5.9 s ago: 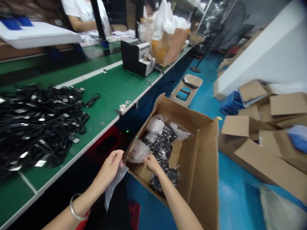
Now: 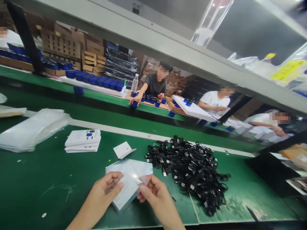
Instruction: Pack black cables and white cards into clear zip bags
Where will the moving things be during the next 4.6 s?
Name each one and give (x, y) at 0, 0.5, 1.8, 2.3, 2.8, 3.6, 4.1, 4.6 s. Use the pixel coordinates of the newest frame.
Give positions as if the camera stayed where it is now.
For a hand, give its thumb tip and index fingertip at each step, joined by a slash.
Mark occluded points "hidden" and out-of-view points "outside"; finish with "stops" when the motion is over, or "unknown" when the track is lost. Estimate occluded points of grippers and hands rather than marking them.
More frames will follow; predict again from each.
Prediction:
clear zip bag with white card: (126, 192) (146, 185) (131, 184) (131, 174) (129, 171) (120, 181) (128, 171) (128, 168)
left hand: (124, 183)/(124, 178) (142, 171)/(140, 176) (139, 202)/(136, 190) (136, 189)/(136, 180) (135, 184)/(136, 180) unknown
right hand: (140, 186)/(140, 183) (155, 170)/(154, 177) (141, 183)/(142, 195) (138, 178)/(132, 189) (138, 182)/(132, 189) (136, 186)/(133, 193) (138, 187)/(138, 194) (143, 187)/(139, 180)

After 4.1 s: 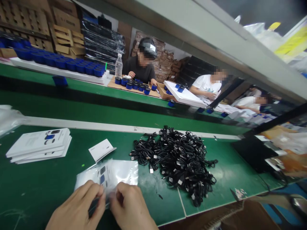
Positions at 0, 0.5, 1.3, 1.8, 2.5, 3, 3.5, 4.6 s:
clear zip bag with white card: (103, 180) (104, 175) (107, 172) (103, 175) (101, 183) (106, 197) (110, 189) (111, 189)
coiled black cable: hidden hidden (153, 121) (117, 195) (119, 199) (113, 193) (117, 188) (113, 184)
right hand: (116, 196)/(114, 207) (118, 201)/(113, 192) (150, 118)/(149, 119) (118, 192)/(111, 189) (119, 225)/(118, 182) (123, 196)/(115, 195) (126, 192)/(127, 207) (127, 184)/(133, 187)

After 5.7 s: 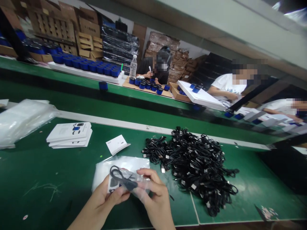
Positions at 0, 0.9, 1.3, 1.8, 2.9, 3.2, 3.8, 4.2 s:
clear zip bag with white card: (126, 182) (126, 193) (128, 188) (130, 195) (129, 198) (128, 206) hidden hidden
coiled black cable: (123, 179) (127, 190) (129, 187) (130, 196) (129, 196) (128, 200) hidden hidden
empty clear zip bag: hidden hidden hidden hidden hidden hidden (106, 191) (115, 186)
left hand: (124, 182)/(126, 172) (122, 175)/(123, 180) (119, 174)/(119, 181) (127, 179)/(128, 185) (128, 182)/(128, 189) (130, 182)/(131, 191) unknown
right hand: (134, 186)/(132, 188) (143, 179)/(141, 183) (144, 175)/(142, 185) (137, 181)/(133, 188) (139, 183)/(135, 190) (135, 186)/(131, 196) (112, 204)/(107, 208) (131, 185)/(128, 174)

